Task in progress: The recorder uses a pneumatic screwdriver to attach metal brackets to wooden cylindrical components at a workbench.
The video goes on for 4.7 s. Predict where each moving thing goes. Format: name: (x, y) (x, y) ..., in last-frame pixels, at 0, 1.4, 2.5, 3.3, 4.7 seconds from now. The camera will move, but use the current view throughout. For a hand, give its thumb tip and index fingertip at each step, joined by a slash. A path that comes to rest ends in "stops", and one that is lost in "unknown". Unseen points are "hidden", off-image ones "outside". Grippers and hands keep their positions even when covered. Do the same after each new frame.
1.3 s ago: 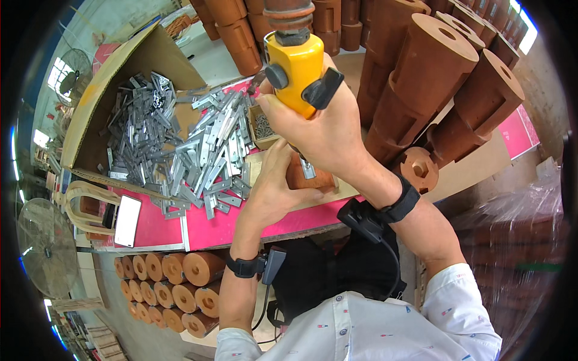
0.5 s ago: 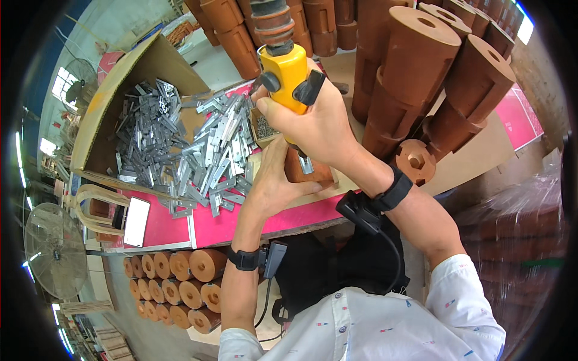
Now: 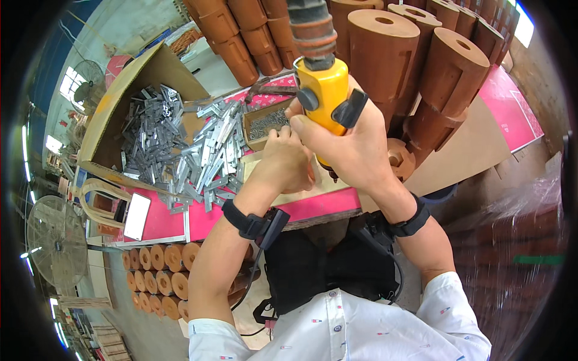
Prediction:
yellow pneumatic screwdriver: (323, 97) (357, 93) (359, 99) (356, 121) (453, 148)
brown wooden cylinder with metal bracket: (310, 170) (183, 320) (265, 291) (250, 293) (250, 293)
brown grooved wooden cylinder: (399, 160) hidden hidden hidden (381, 169)
left hand: (308, 182)/(308, 150) (204, 338)/(159, 336) (251, 300)/(255, 295) (254, 299)/(251, 296) (384, 200)/(368, 152)
right hand: (293, 124)/(303, 77) (337, 83)/(335, 60) (338, 89)/(334, 69) (334, 116)/(333, 82) (427, 152)/(432, 106)

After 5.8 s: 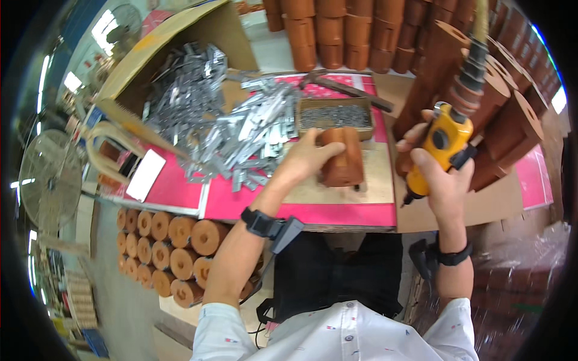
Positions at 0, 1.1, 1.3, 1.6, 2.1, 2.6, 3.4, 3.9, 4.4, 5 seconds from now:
yellow pneumatic screwdriver: (440, 149) (425, 143) (426, 142) (424, 142) (426, 140) (422, 137) (419, 138) (420, 136) (420, 136) (414, 126)
flat silver metal bracket: hidden hidden hidden (273, 104) (338, 119) (343, 122) (346, 141) (350, 143) (354, 154) (352, 151)
left hand: (342, 146)/(323, 137) (283, 115)/(275, 105) (262, 116)/(260, 108) (264, 111)/(258, 105) (326, 132)/(318, 129) (341, 120)/(334, 101) (342, 144)/(335, 125) (349, 197)/(345, 128) (351, 193)/(353, 130) (350, 183)/(349, 132)
right hand: (414, 150)/(422, 126) (404, 149)/(409, 111) (404, 151)/(410, 112) (401, 150)/(408, 110) (399, 145)/(408, 117) (397, 142)/(405, 107) (392, 144)/(400, 113) (395, 145)/(403, 107) (391, 144)/(400, 112) (386, 131)/(396, 104)

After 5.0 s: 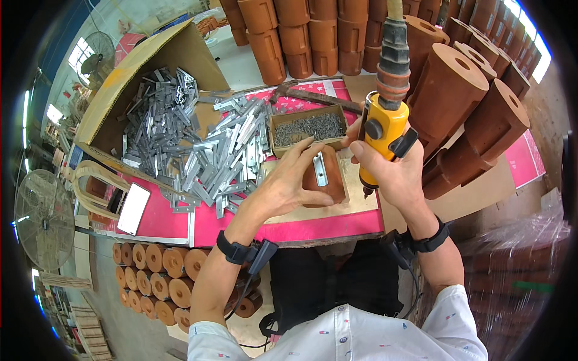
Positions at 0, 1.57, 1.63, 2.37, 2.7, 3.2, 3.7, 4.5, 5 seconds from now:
yellow pneumatic screwdriver: (381, 134) (376, 100) (376, 99) (383, 105) (379, 104) (354, 71) (338, 63) (327, 64) (314, 66)
left hand: (327, 195)/(319, 145) (302, 133)/(304, 131) (312, 128)/(316, 124) (301, 138)/(307, 134) (296, 129)/(301, 123) (311, 157)/(314, 142) (314, 163)/(313, 145) (314, 159)/(312, 144) (311, 158)/(311, 146)
right hand: (352, 145)/(360, 114) (343, 110)/(350, 85) (343, 111)/(351, 86) (350, 116)/(358, 92) (347, 116)/(355, 94) (318, 82)/(329, 63) (300, 73)/(313, 59) (292, 78)/(306, 55) (286, 81)/(302, 50)

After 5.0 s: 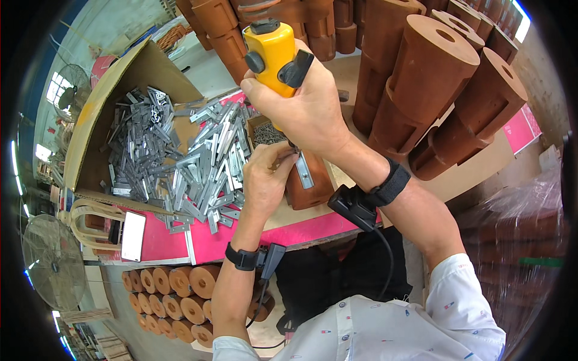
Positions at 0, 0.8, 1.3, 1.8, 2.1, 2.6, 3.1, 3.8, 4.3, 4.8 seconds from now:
yellow pneumatic screwdriver: (274, 65) (265, 73) (269, 71) (271, 78) (284, 76) (327, 73) (327, 73) (325, 69) (299, 78) (288, 76)
left hand: (294, 158)/(292, 145) (322, 206)/(292, 141) (327, 205)/(284, 142) (325, 203)/(283, 140) (307, 182)/(282, 137) (278, 138)/(279, 135) (276, 129)/(277, 124) (285, 177)/(284, 162) (304, 184)/(292, 160) (302, 177)/(292, 157)
right hand: (245, 88)/(259, 50) (239, 103)/(253, 56) (241, 106)/(253, 57) (245, 107)/(257, 61) (254, 103)/(264, 65) (284, 95)/(295, 62) (289, 94)/(298, 63) (278, 95)/(292, 70) (252, 112)/(267, 80) (250, 107)/(262, 71)

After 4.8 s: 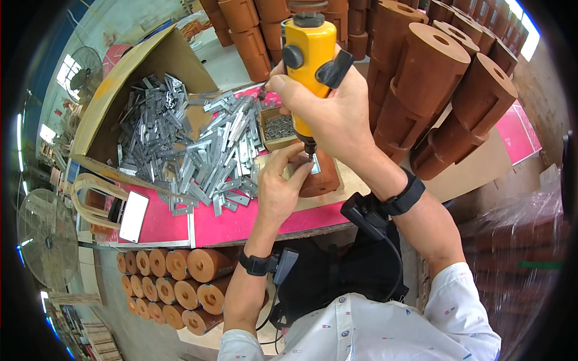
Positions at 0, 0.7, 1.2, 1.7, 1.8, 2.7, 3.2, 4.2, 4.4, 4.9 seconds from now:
yellow pneumatic screwdriver: (309, 65) (299, 70) (292, 71) (292, 72) (292, 74) (315, 68) (309, 61) (301, 60) (301, 64) (296, 66)
brown grooved wooden cylinder: (318, 173) (318, 173) (318, 173) (318, 173) (318, 173) (315, 163) stops
left hand: (309, 166)/(302, 147) (307, 166)/(303, 151) (307, 166)/(304, 152) (306, 166)/(304, 153) (307, 171)/(302, 152) (326, 195)/(292, 136) (328, 193)/(294, 135) (330, 194)/(293, 135) stops
right hand: (274, 86)/(286, 59) (271, 93)/(286, 55) (268, 96)/(282, 57) (269, 97)/(284, 58) (269, 99)/(282, 59) (283, 88)/(297, 55) (276, 79)/(290, 63) (274, 83)/(287, 66) (272, 89)/(287, 67) (269, 91)/(282, 64)

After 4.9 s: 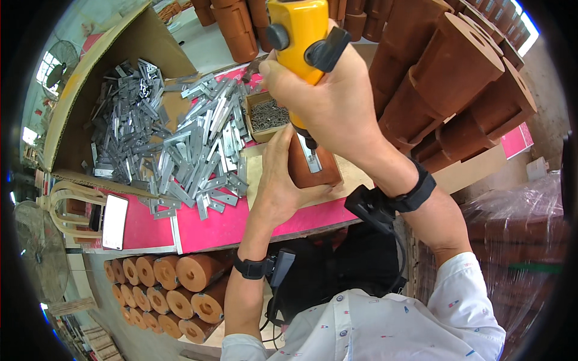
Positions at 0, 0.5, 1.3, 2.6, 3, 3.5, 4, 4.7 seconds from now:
yellow pneumatic screwdriver: (300, 45) (321, 35) (313, 39) (307, 39) (306, 36) (307, 49) (318, 69) (385, 85)
left hand: (334, 192)/(291, 125) (331, 189)/(311, 155) (336, 191)/(292, 132) unknown
right hand: (264, 76)/(280, 42) (276, 49)/(292, 20) (271, 64)/(289, 46) (267, 67)/(288, 41) (270, 64)/(290, 44) (268, 81)/(287, 50) (275, 100)/(292, 54) (365, 122)/(367, 71)

